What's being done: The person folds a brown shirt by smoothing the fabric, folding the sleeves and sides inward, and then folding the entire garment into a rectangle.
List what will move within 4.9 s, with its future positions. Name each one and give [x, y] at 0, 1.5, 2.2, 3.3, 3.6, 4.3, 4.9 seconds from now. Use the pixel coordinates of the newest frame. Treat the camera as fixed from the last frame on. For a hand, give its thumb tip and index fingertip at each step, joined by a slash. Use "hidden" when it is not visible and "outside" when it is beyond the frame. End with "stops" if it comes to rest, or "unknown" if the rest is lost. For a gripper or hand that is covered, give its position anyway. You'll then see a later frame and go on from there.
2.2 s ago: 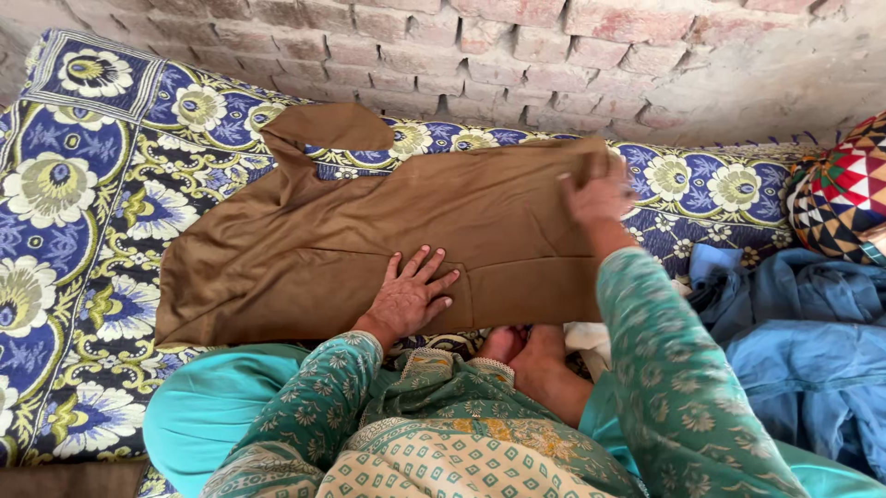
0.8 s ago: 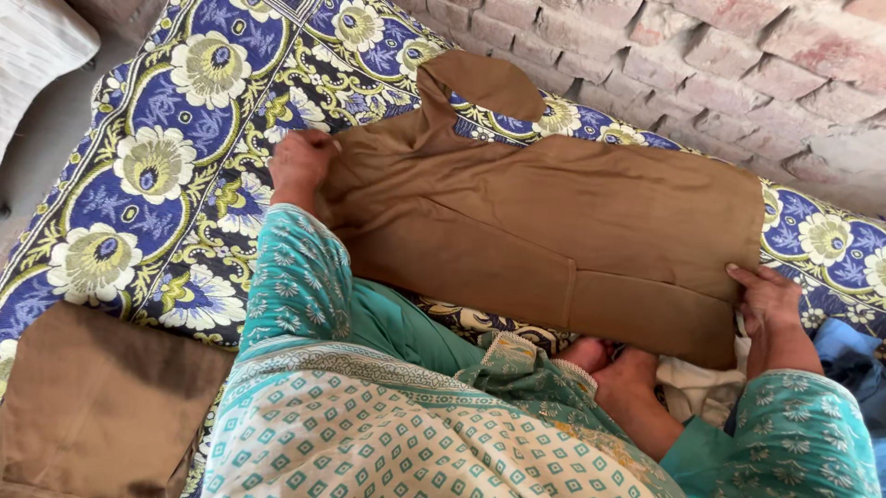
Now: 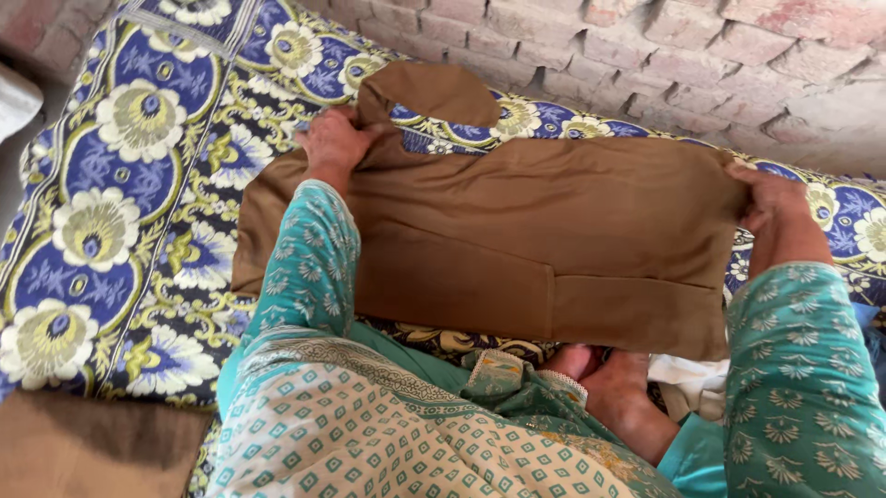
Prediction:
brown shirt: [491, 242] [469, 208] [460, 201] [494, 225] [501, 218] [483, 222] [466, 252]
left hand: [383, 124]/[344, 105] [335, 144]/[317, 131] [502, 194]/[501, 148] [351, 94]/[353, 93] [397, 34]/[359, 3] [267, 101]/[266, 80] [190, 224]/[195, 217]
right hand: [736, 162]/[740, 167] [636, 187]/[690, 154] [644, 226]/[650, 207] [730, 164]/[752, 165] [752, 162]/[769, 154] [745, 178]/[749, 174] [716, 257]/[719, 245]

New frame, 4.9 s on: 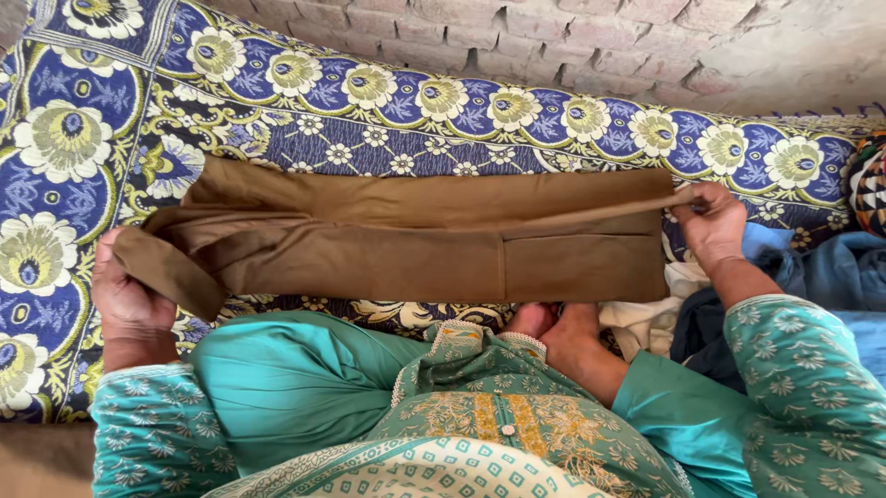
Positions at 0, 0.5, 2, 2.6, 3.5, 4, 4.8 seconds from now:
brown shirt: [422, 238] [443, 247] [456, 232] [417, 231] [413, 225] [422, 225] [451, 222]
left hand: [125, 246]/[129, 238] [142, 248]/[148, 258] [213, 144]/[196, 147] [189, 158]/[168, 151] [299, 197]/[264, 170] [282, 214]/[248, 198] [280, 277]/[247, 269]
right hand: [672, 211]/[674, 198] [671, 198]/[680, 181] [683, 180]/[692, 174] [672, 167]/[679, 158] [668, 218]/[672, 220] [654, 217]/[667, 213] [553, 219]/[561, 214]

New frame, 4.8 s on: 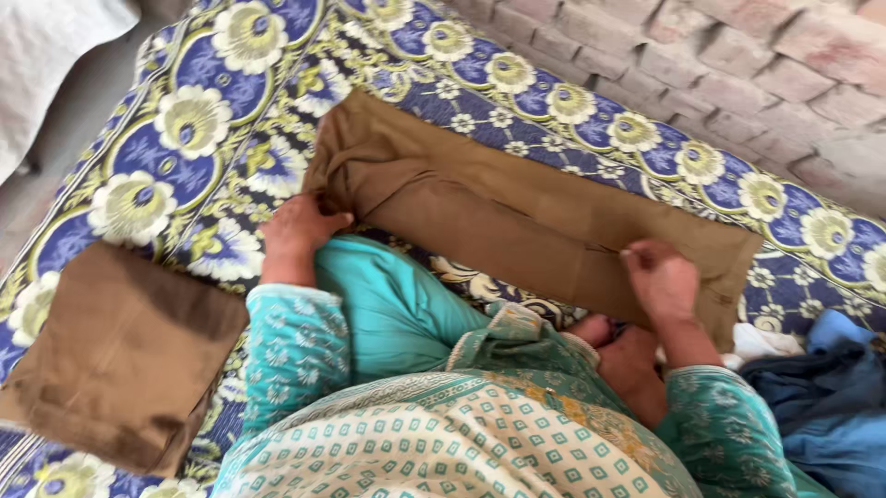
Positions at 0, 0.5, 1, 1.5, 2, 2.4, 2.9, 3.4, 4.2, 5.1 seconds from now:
brown shirt: [526, 221] [525, 221] [529, 228] [533, 227] [526, 226] [520, 229] [517, 228] [522, 225] [571, 222] [618, 256]
left hand: [350, 221]/[319, 203] [386, 172]/[375, 163] [386, 137]/[383, 99] [354, 117]/[366, 118] [346, 128]/[352, 128] [356, 112]/[354, 106] [370, 111]/[351, 76] [332, 126]/[280, 108] [587, 235]/[587, 189] [593, 378]/[616, 322]
right hand: [626, 251]/[634, 248] [480, 254]/[487, 207] [495, 221]/[512, 195] [483, 233]/[489, 230] [500, 262]/[492, 240] [563, 210]/[572, 201] [564, 212]/[587, 200] [500, 214]/[533, 176] [506, 209]/[518, 202] [538, 239]/[545, 224]

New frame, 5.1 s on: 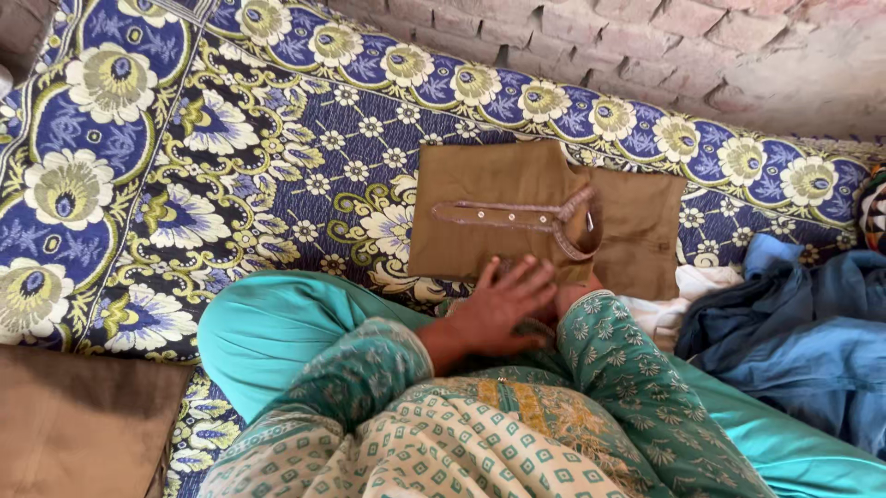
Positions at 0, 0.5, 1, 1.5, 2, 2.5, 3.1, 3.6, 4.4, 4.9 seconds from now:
brown shirt: [547, 221] [536, 212] [463, 205] [471, 220] [444, 215] [448, 216] [454, 219] [456, 220] [470, 223] [445, 213]
left hand: [543, 344]/[553, 285] [314, 144]/[336, 140] [205, 161]/[241, 165] [276, 162]/[252, 143] [424, 221]/[419, 180] [485, 209]/[484, 205] [452, 209]/[433, 171] [315, 189]/[300, 194] [400, 200]/[377, 161] [335, 146]/[290, 121]
right hand: [473, 221]/[478, 205] [384, 192]/[388, 178] [287, 183]/[289, 164] [640, 232]/[634, 223] [727, 220]/[727, 221] [688, 220]/[690, 217] [529, 229]/[547, 194] [468, 232]/[493, 188] [455, 231]/[475, 184] [566, 218]/[590, 189]

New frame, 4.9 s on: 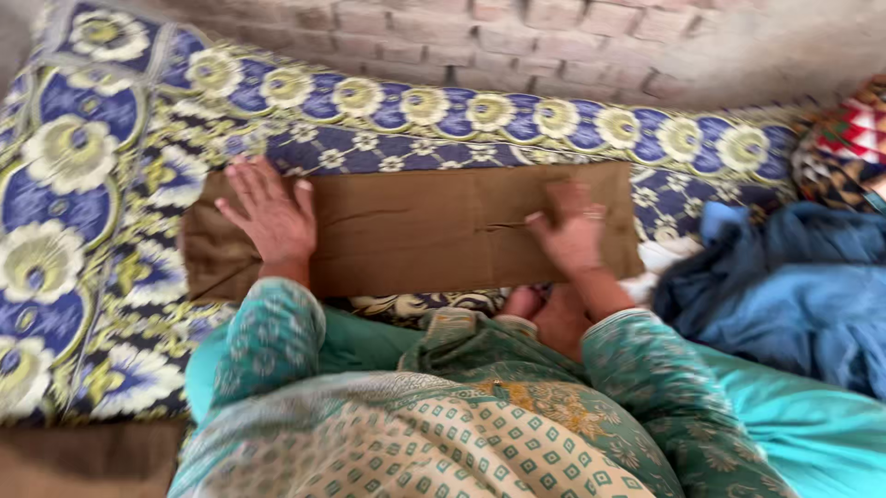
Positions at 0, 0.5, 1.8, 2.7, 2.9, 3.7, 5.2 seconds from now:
brown shirt: [415, 231] [412, 230] [348, 232] [350, 236] [350, 234] [353, 229] [419, 213]
left hand: [299, 178]/[251, 159] [460, 268]/[452, 224] [396, 198]/[396, 185] [427, 231]/[408, 186] [453, 271]/[429, 224] [444, 238]/[432, 195] [423, 225]/[420, 222]
right hand: [533, 222]/[553, 191] [613, 214]/[636, 220] [476, 297]/[471, 261] [457, 238]/[462, 203] [440, 226]/[447, 183] [491, 291]/[503, 251] [388, 198]/[387, 186]

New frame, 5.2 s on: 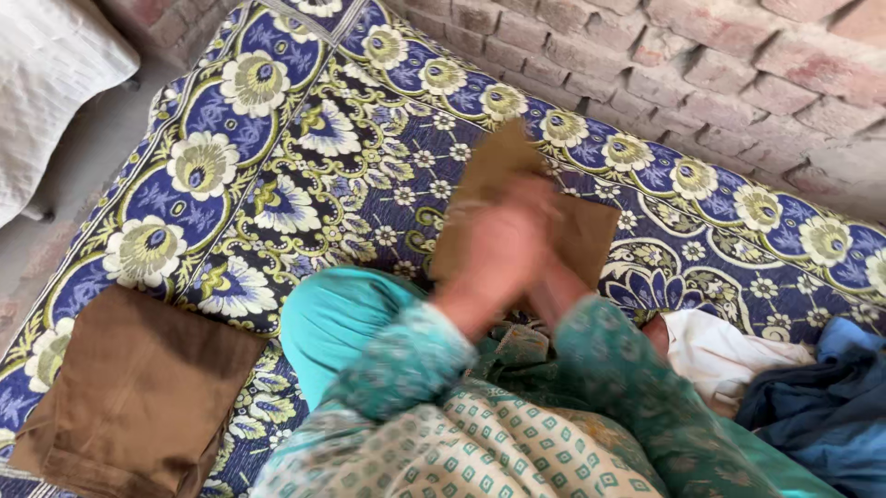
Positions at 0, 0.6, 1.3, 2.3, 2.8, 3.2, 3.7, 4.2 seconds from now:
brown shirt: [523, 221] [537, 252] [535, 253] [532, 254] [559, 177] [551, 220] stops
left hand: [535, 236]/[531, 232] [472, 227]/[448, 220] [497, 248]/[490, 200] [475, 252]/[470, 244] [534, 260]/[527, 254] [508, 254]/[491, 240] [514, 213]/[497, 170] [538, 139]/[515, 130]
right hand: [495, 199]/[492, 186] [588, 273]/[579, 268] [627, 240]/[619, 238] [587, 304]/[582, 303] [668, 134]/[662, 127] [637, 185]/[658, 169] [575, 211]/[598, 172] [583, 153]/[596, 142]

